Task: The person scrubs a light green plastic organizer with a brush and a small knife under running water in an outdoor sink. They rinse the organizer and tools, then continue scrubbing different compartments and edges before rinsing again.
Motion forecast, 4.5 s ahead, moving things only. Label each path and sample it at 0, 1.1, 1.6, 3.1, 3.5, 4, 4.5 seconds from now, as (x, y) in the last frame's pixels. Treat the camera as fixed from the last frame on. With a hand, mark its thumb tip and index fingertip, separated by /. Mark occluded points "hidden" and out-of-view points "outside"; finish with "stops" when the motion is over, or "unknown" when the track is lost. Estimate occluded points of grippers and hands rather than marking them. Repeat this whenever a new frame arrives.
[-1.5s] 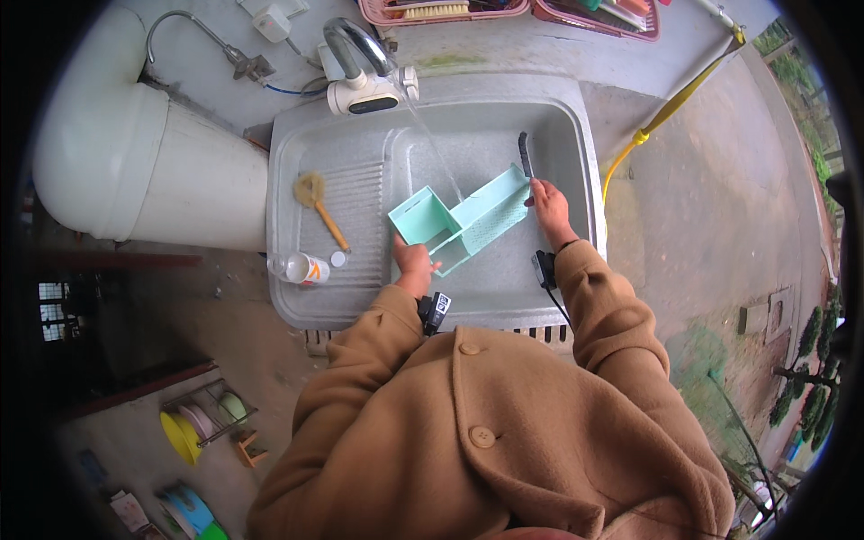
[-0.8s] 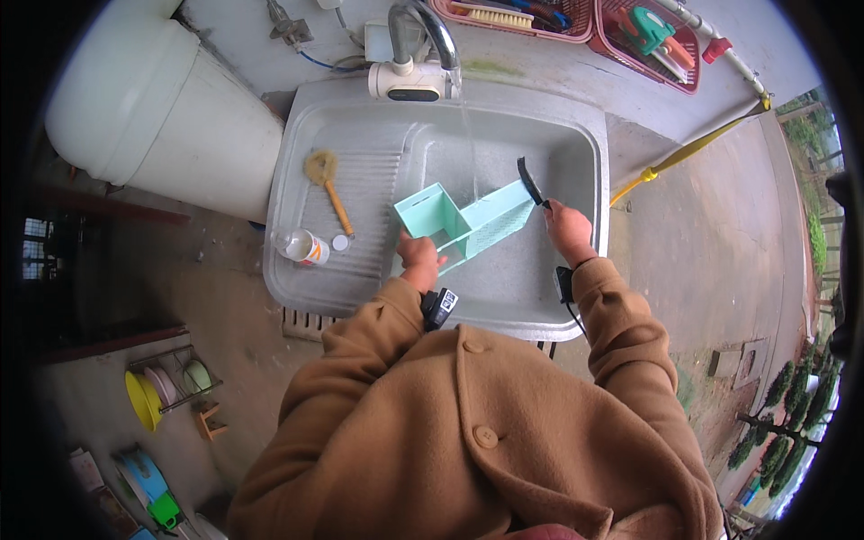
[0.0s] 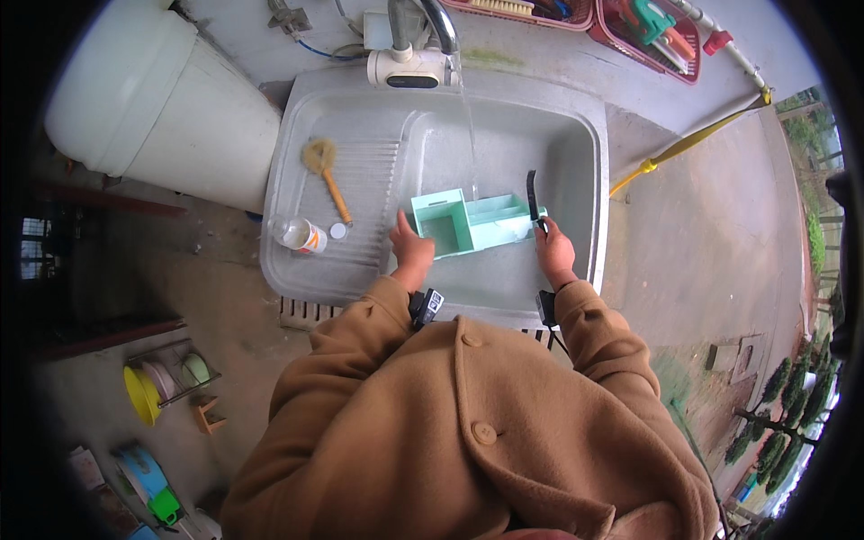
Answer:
thin black cleaning brush: (533, 202) (485, 212) (497, 191) (497, 227) (457, 228) (430, 239) (461, 240)
left hand: (428, 235)/(405, 211) (420, 232)/(420, 226) (421, 235)/(421, 228) (449, 255)/(448, 258) (440, 261)/(419, 231) (425, 268)/(403, 230) (426, 262)/(407, 223)
right hand: (542, 228)/(548, 217) (510, 247)/(503, 225) (515, 229)/(507, 204) (520, 249)/(522, 239) (493, 251)/(483, 232) (465, 246)/(449, 239) (501, 244)/(486, 237)

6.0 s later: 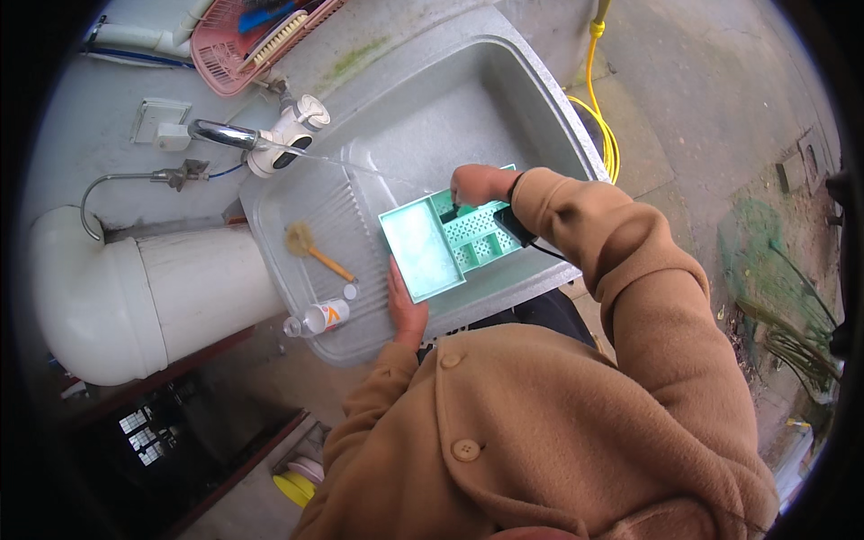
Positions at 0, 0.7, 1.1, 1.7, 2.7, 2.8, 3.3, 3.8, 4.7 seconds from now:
mint green plastic organizer: (450, 234) (448, 227) (428, 220) (426, 217) (429, 218) (430, 220) (428, 215) (427, 211) (423, 209)
thin black cleaning brush: (451, 213) (492, 190) (479, 183) (477, 184) (482, 217) (472, 220) (486, 203) (439, 217) (483, 227)
left hand: (418, 282)/(393, 257) (416, 277)/(389, 252) (390, 268)/(370, 237) (385, 262)/(367, 231) (387, 258)/(369, 225) (387, 259)/(369, 227) (386, 257)/(368, 224) (382, 249)/(365, 218) (378, 248)/(360, 218)
right hand: (467, 201)/(468, 198) (517, 185)/(513, 182) (495, 175)/(495, 173) (496, 168)/(496, 167) (494, 211)/(499, 205) (476, 218)/(483, 211) (506, 195)/(507, 197) (464, 212)/(456, 210) (513, 225)/(510, 225)

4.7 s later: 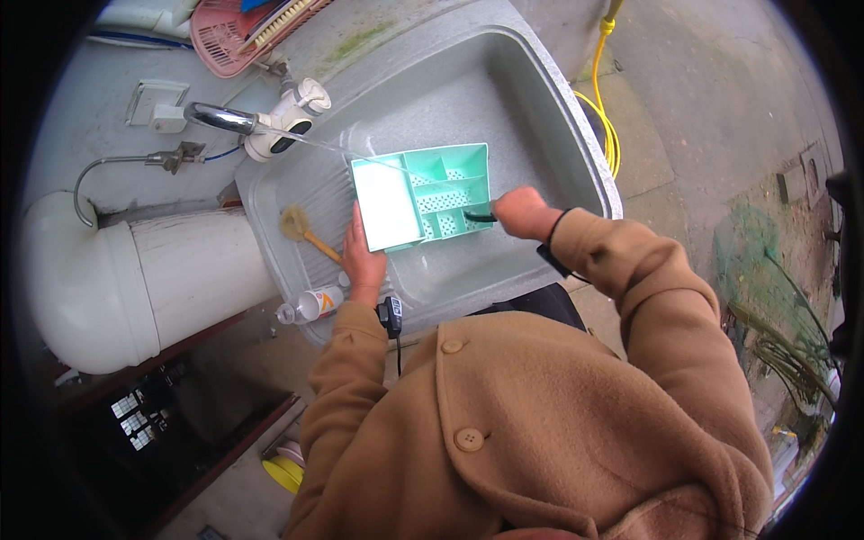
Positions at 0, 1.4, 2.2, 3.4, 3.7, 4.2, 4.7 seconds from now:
thin black cleaning brush: (481, 217) (487, 232) (489, 222) (467, 219) (468, 223) (460, 223) (475, 229)
left hand: (374, 235)/(358, 204) (383, 245)/(367, 210) (386, 244)/(368, 210) (389, 241)/(368, 210) (390, 242)/(370, 210) stops
right hand: (511, 218)/(509, 217) (506, 227)/(502, 226) (511, 222)/(507, 221) (502, 218)/(494, 216) (495, 224)/(494, 224) (489, 225)/(481, 227) (475, 229)/(494, 219)

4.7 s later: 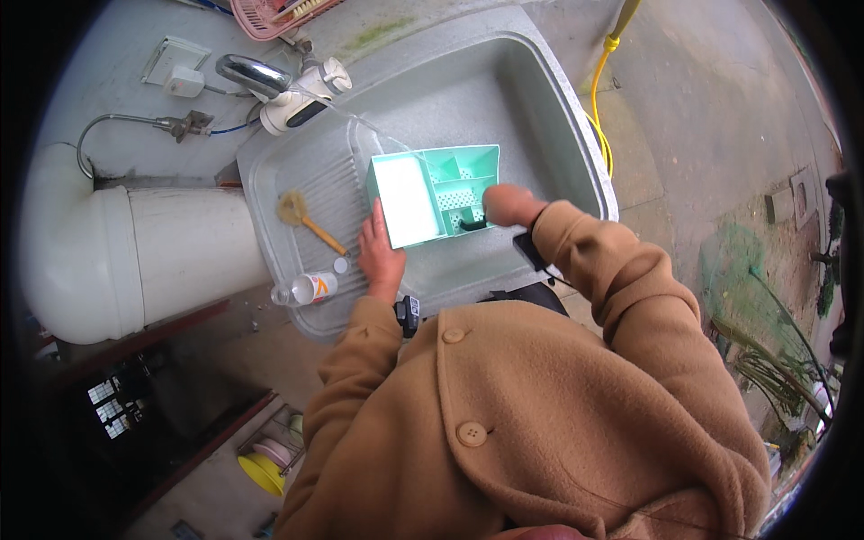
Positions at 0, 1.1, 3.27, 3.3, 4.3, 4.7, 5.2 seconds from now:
mint green plastic organizer: (433, 196) (435, 195) (446, 191) (450, 190) (460, 199) stops
thin black cleaning brush: (475, 224) (481, 226) (475, 195) (474, 197) (489, 204) (487, 190) (477, 189)
left hand: (392, 238)/(375, 202) (387, 175)/(373, 159) (401, 226)/(404, 222) (400, 223)/(402, 219) (401, 229)/(402, 219) (402, 233)/(399, 219) (406, 243)/(400, 230)
right hand: (475, 223)/(493, 216) (503, 228)/(498, 227) (502, 204)/(501, 201) (501, 205)/(500, 203) (515, 213)/(511, 209) (498, 200)/(497, 203) (505, 196)/(503, 194)

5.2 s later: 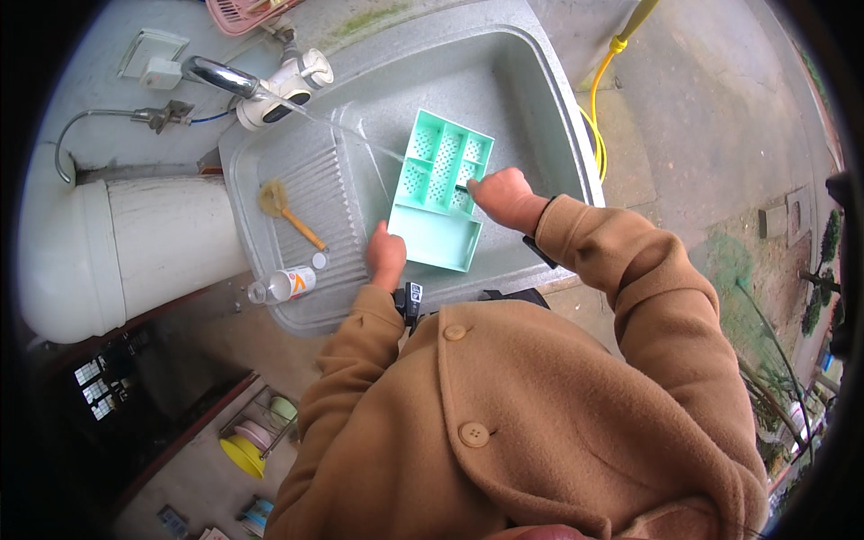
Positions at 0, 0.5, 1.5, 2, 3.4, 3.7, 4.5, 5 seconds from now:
mint green plastic organizer: (440, 190) (438, 192) (435, 188) (425, 198) (427, 191) stops
thin black cleaning brush: (463, 189) (474, 208) (446, 206) (484, 200) (472, 196) (467, 190) (458, 194) (455, 188)
left hand: (387, 237)/(382, 224) (384, 239)/(379, 225) (392, 238)/(389, 227) (389, 252)/(392, 243) (418, 237)/(406, 242) stops
right hand: (491, 198)/(490, 195) (502, 199)/(499, 194) (469, 207)/(469, 201) (514, 196)/(512, 194) (493, 192)/(494, 203) (488, 201)/(489, 195) stops

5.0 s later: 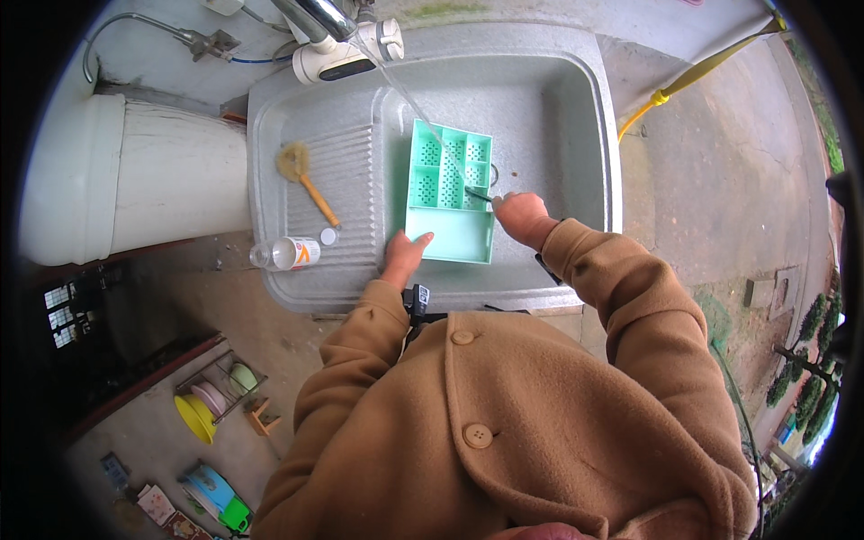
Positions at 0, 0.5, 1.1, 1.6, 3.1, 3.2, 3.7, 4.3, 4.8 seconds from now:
thin black cleaning brush: (481, 196) (481, 208) (495, 205) (479, 188) (501, 163) (487, 165) (477, 154) (489, 159) (488, 149)
right hand: (508, 210)/(506, 207) (507, 206)/(507, 205) (512, 188)/(513, 187) (501, 185)/(502, 186) (521, 163)/(518, 163) (514, 163)/(509, 163) (496, 154)/(498, 155) (503, 148)/(506, 149) (493, 148)/(501, 143)

